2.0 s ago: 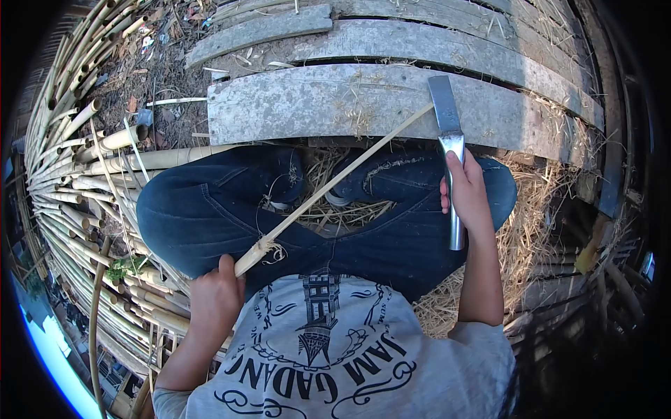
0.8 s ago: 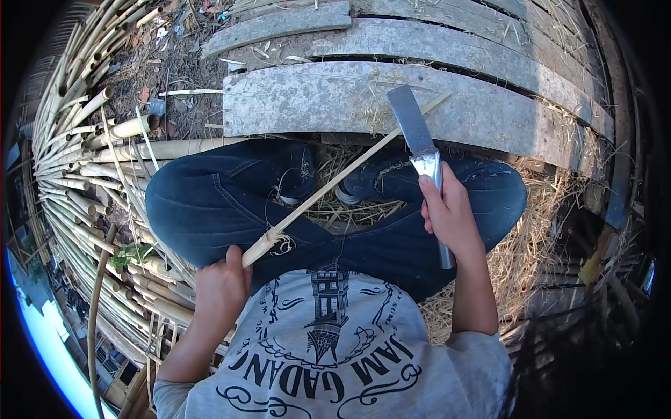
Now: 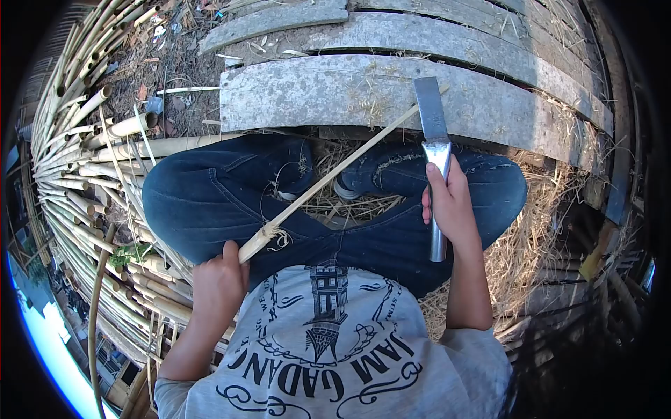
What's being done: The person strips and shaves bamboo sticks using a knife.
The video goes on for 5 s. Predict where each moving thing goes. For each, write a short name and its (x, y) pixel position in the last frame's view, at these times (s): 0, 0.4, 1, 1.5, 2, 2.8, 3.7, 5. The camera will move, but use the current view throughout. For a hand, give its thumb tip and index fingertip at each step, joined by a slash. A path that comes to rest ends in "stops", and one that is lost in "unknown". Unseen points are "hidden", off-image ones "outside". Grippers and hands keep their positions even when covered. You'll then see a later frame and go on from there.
shaved bamboo strip: (335, 172) (335, 171) (336, 170) (332, 174) (328, 179) (326, 171) (320, 162) (321, 170)
steel knife with metal handle: (437, 153) (406, 166) (425, 150) (408, 159) (413, 157) (360, 193) (346, 201) (330, 225)
left hand: (243, 263)/(232, 257) (242, 261)/(233, 255) (246, 260)/(236, 255) (255, 255)/(238, 256) (260, 262)/(239, 264) (263, 252)/(255, 263) (262, 249)/(251, 260) (279, 262)/(257, 259)
right hand: (429, 161)/(426, 169) (399, 180)/(402, 186) (414, 163)/(416, 175) (400, 172)/(404, 178) (404, 172)/(409, 178) (352, 213)/(362, 211) (347, 215)/(354, 213) (330, 253)/(328, 246)

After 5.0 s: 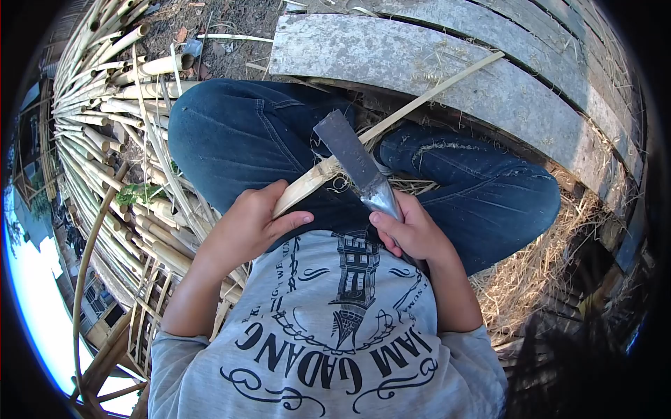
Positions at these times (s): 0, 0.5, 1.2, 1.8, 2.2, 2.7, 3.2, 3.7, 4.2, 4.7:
shaved bamboo strip: (380, 128) (381, 129) (449, 126) (440, 123) (444, 122) (435, 125) (437, 124) (442, 123) (440, 126) (446, 130)
steel knife with metal handle: (373, 191) (407, 170) (426, 187) (418, 190) (420, 191) (411, 195) (410, 184) (412, 184) (411, 188) (419, 184)
left hand: (312, 219)/(286, 211) (312, 220)/(288, 204) (364, 210)/(346, 182) (352, 192)/(335, 178) (350, 191)/(335, 177) (346, 190)/(333, 178) (344, 188)/(333, 177) (349, 190)/(331, 178) (345, 186)/(328, 177) (343, 194)/(330, 178)
right hand: (369, 220)/(365, 213) (381, 206)/(384, 183) (415, 218)/(420, 195) (406, 230)/(403, 206) (414, 225)/(413, 193) (399, 235)/(402, 218) (402, 215)/(405, 201) (400, 220)/(403, 204) (398, 223)/(400, 204) (402, 216)/(407, 204)

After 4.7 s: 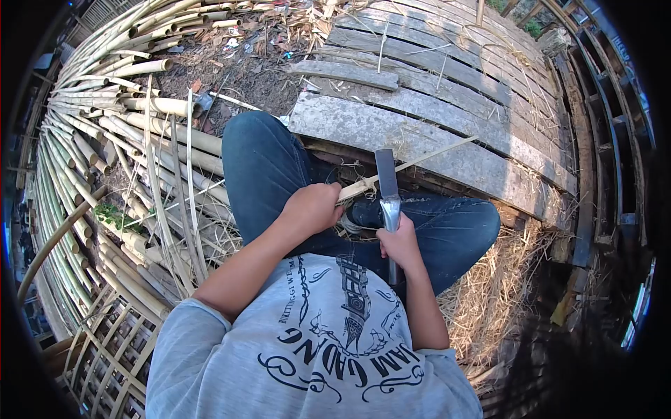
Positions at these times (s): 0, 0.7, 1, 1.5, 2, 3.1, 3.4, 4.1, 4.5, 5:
shaved bamboo strip: (407, 164) (461, 113) (506, 52) outside (463, 27) (495, 39) (497, 40) (495, 53) (457, 19) (452, 12)
steel knife with metal handle: (390, 206) (419, 181) (462, 118) (447, 42) (439, 68) (473, 49) (477, 54) (477, 59) (449, 66) (433, 68)
left hand: (339, 210)/(330, 200) (357, 164)/(343, 152) (374, 98)/(357, 81) (385, 30)/(374, 17) (394, 55)/(370, 46) (412, 72)/(395, 65) (413, 72)/(398, 67) (414, 78)/(406, 75) (408, 59)/(402, 68) (415, 57)/(410, 70)
right hand: (379, 232)/(383, 223) (391, 222)/(402, 214) (452, 150)/(458, 138) (446, 56)/(451, 50) (444, 87)/(446, 83) (440, 57)/(449, 59) (444, 64)/(455, 61) (443, 71)/(454, 69) (438, 75)/(446, 73) (435, 77)/(445, 62)

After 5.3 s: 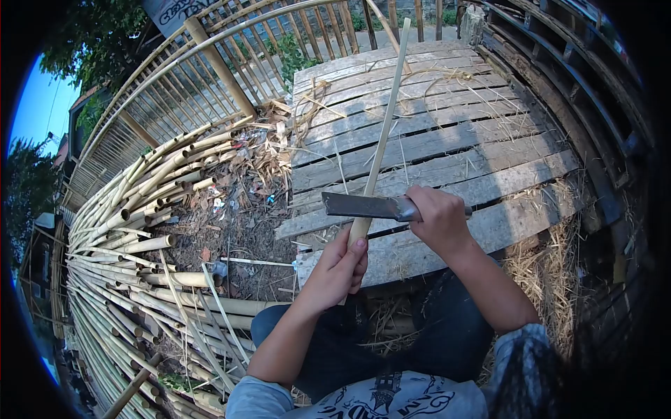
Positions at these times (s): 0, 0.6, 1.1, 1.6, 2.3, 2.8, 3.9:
shaved bamboo strip: (380, 155) (374, 162) (400, 169) (404, 169) (422, 173) (411, 189) (384, 274)
steel knife with metal handle: (398, 208) (407, 191) (415, 211) (419, 189) (449, 171) (429, 186) (381, 300)
left hand: (365, 237)/(365, 247) (362, 236)/(366, 253) (381, 244)/(381, 266) (380, 250)/(375, 259) (357, 249)/(343, 257) (345, 257)/(332, 263) (326, 326)/(314, 330)
right hand: (409, 207)/(409, 197) (416, 197)/(419, 190) (423, 195)/(427, 191) (422, 194)/(427, 190) (448, 182)/(457, 182) (435, 207)/(439, 197) (387, 318)/(398, 302)

